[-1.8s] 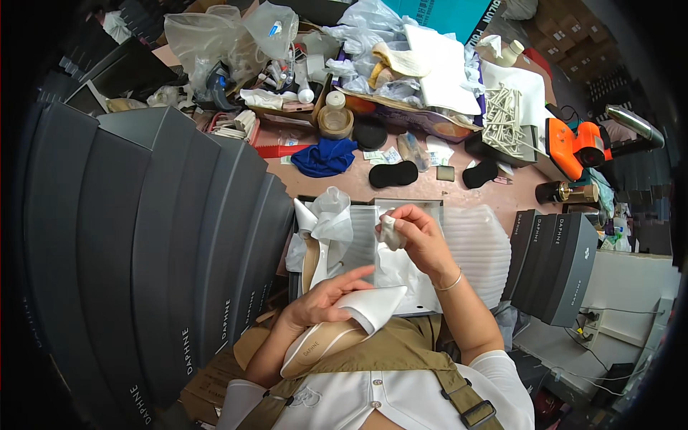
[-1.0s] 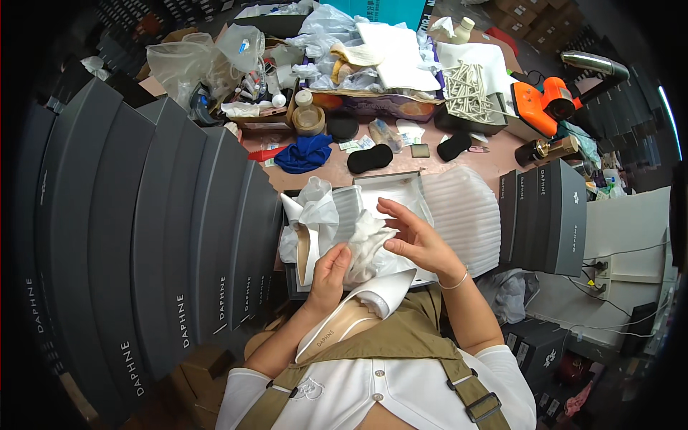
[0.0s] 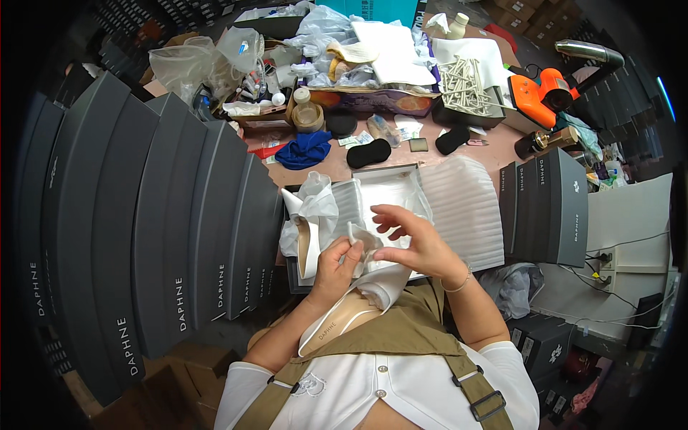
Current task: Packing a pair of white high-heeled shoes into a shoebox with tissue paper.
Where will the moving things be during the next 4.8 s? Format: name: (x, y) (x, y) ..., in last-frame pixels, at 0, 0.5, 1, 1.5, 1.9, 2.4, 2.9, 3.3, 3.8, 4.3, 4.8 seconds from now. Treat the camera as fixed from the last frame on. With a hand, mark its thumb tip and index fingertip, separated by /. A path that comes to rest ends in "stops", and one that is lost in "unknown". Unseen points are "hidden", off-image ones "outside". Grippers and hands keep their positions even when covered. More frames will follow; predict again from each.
white high-heeled shoe: (355, 306) (355, 306) (355, 306) (355, 306) (342, 307) (343, 311) (339, 309) (344, 317) (337, 333) (344, 324) (344, 325)
small white cleaning cloth: (363, 246) (363, 249) (357, 242) (370, 204) (324, 113) (305, 105) (352, 105) (344, 93) (329, 123) (414, 324) (420, 311)
clear plastic bottle with white cap: (304, 106) (304, 106) (304, 106) (304, 106) (304, 106) (300, 108) (330, 99) (318, 103) (303, 105) stops
left hand: (360, 246)/(366, 242) (365, 249)/(362, 245) (356, 246)/(362, 239) (364, 260)/(368, 252) (353, 269)/(358, 261) (348, 270)/(352, 263) (352, 276)/(355, 266) (356, 303)/(354, 270) (350, 317)/(352, 274) (366, 314)/(382, 277) (366, 319)/(377, 275)
right hand: (379, 248)/(376, 218) (375, 245)/(368, 232) (360, 243)/(355, 232) (362, 180)/(357, 179) (320, 101)/(320, 96) (306, 108)/(304, 96) (361, 91)/(372, 85) (338, 94)/(347, 84) (330, 117)/(331, 113) (416, 321)/(415, 312) (400, 331)/(401, 323)

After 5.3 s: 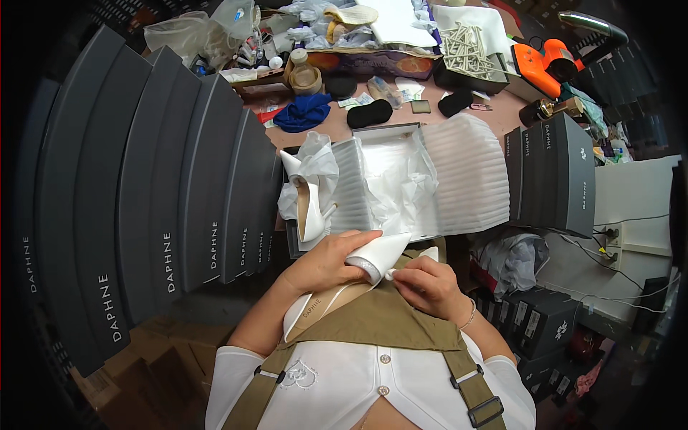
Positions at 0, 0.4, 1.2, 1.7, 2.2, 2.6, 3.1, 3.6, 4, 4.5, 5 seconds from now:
white high-heeled shoe: (344, 282) (350, 297) (353, 291) (342, 264) (353, 236) (354, 274) (359, 281) (362, 283) (364, 281) (356, 271) (358, 279)
small white cleaning cloth: (421, 260) (414, 260) (412, 250) (402, 263) (388, 234) (412, 252) (416, 247) (393, 283) (396, 269) (416, 261) (395, 276)
left hand: (368, 276)/(380, 234) (372, 286)/(388, 247) (371, 285)/(390, 246) (357, 254)/(364, 209) (367, 225)/(364, 178) (374, 267)/(385, 230) (375, 273)/(393, 239) (378, 275)/(395, 239) (380, 273)/(397, 239) (373, 266)/(385, 228) (374, 271)/(391, 237)
right hand: (399, 284)/(397, 274) (397, 288)/(386, 273) (397, 286)/(393, 276) (406, 271)/(405, 261) (383, 221)/(377, 208) (401, 277)/(398, 268) (396, 278)/(392, 266) (397, 277)/(398, 271) (399, 276)/(399, 271) (405, 283)/(403, 270) (398, 279)/(394, 266)

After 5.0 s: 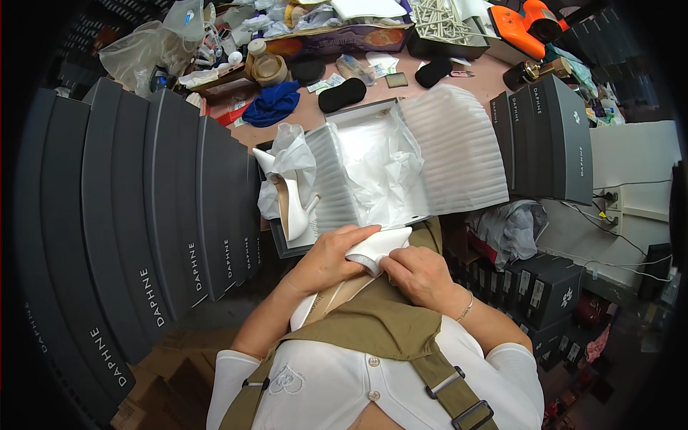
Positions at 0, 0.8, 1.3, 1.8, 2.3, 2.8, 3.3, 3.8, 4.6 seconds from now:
white high-heeled shoe: (348, 276) (355, 278) (357, 280) (357, 277) (356, 277) (326, 235) (338, 233) (346, 246) (352, 244)
small white cleaning cloth: (387, 269) (399, 236) (395, 247) (398, 271) (406, 240) (395, 256) (378, 222) (375, 233) (383, 221)
left hand: (364, 265)/(378, 226) (369, 264)/(385, 227) (374, 265)/(390, 227) (374, 264)/(390, 227) (374, 266)/(388, 227) (337, 219)/(329, 172) (340, 213)/(325, 159) (351, 224)/(343, 177) unknown
right hand: (391, 271)/(384, 259) (391, 268)/(392, 263) (393, 264)/(391, 258) (399, 271)/(398, 265) (401, 270)/(397, 263) (395, 252)/(393, 243) (377, 220)/(372, 212) (374, 227)/(362, 215) (389, 230)/(380, 219)

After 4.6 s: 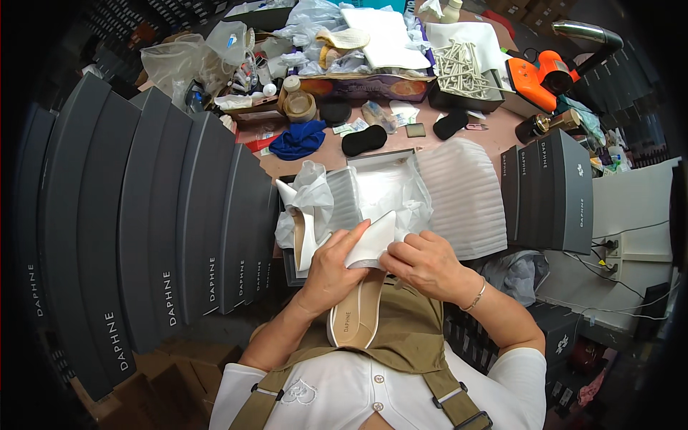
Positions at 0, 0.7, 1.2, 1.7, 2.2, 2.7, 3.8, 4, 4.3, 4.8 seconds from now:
white high-heeled shoe: (360, 280) (365, 278) (361, 274) (358, 277) (358, 276) (341, 267) (348, 279) stops
small white cleaning cloth: (391, 262) (383, 260) (407, 266) (383, 263) (399, 206) (386, 241) (366, 262) (360, 269) (366, 271) (375, 267)
right hand: (396, 271)/(389, 260) (392, 266)/(387, 256) (416, 261)/(407, 252) (383, 262)/(375, 253) (404, 202)/(404, 198) (387, 233)/(386, 227) (374, 262)/(364, 254) (361, 260)/(351, 249) (368, 262)/(359, 251) (380, 265)/(371, 253)

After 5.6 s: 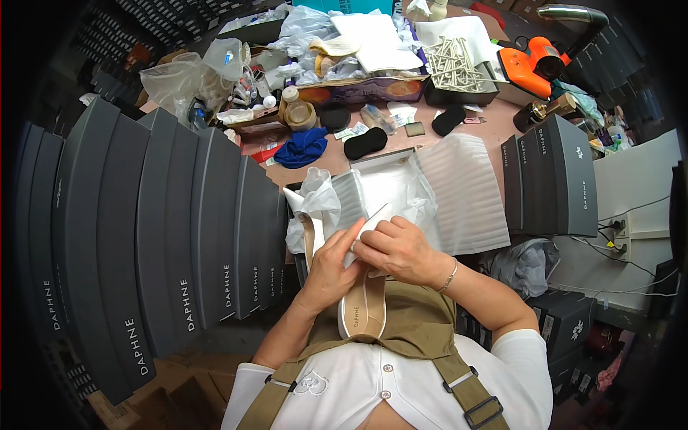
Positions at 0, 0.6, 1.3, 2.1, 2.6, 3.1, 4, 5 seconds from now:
white high-heeled shoe: (364, 275) (361, 272) (359, 271) (362, 249) (365, 259) (357, 263) (335, 262) (328, 220)
small white cleaning cloth: (372, 264) (391, 234) (378, 266) (387, 230) (382, 244) (383, 261) (403, 266) (403, 267)
left hand: (364, 261)/(362, 220) (355, 262)/(353, 220) (358, 257)/(347, 217) (353, 232)/(329, 198) (358, 243)/(334, 212) (339, 233)/(335, 213) (344, 235)/(363, 226) (330, 202)/(341, 190)
right hand: (375, 260)/(367, 251) (395, 258)/(389, 251) (378, 253)/(369, 245) (387, 219)/(383, 218) (383, 240)/(378, 239) (379, 249)/(375, 246) (405, 252)/(401, 251) (402, 261)/(397, 256)

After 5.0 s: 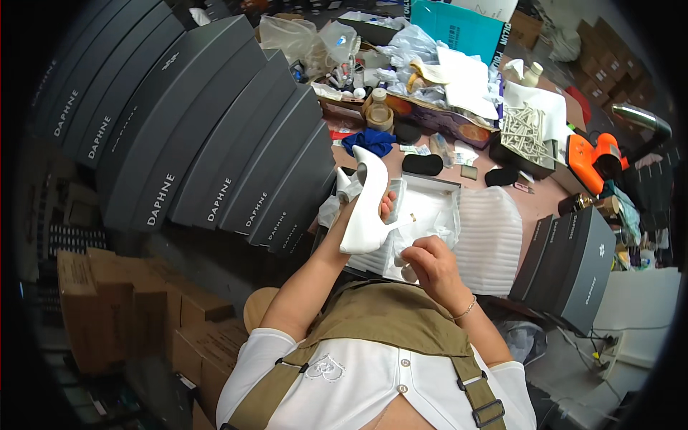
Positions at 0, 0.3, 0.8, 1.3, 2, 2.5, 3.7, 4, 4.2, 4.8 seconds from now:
white high-heeled shoe: (365, 204) (380, 216) (441, 207) (427, 197) (414, 202) (379, 191) (394, 203) (384, 220) (388, 225) (335, 234)
small white cleaning cloth: (407, 267) (418, 249) (474, 256) (454, 244) (440, 256) (444, 226) (465, 163) stops
left hand: (374, 190)/(387, 186) (366, 194)/(393, 195) (386, 205)/(394, 208) (372, 191)/(380, 192) (362, 189)/(367, 182) (371, 202)/(378, 188) (372, 198)/(393, 197) (361, 207)/(391, 206) (362, 209)/(391, 210) (330, 256)/(334, 244)
right hand: (409, 262)/(407, 254) (419, 254)/(412, 247) (482, 235)/(478, 236) (461, 222)/(456, 225) (447, 237)/(444, 240) (450, 206)/(448, 208) (438, 216)/(425, 207) (403, 268)/(395, 240) (401, 275)/(395, 241) (359, 226)/(357, 216)

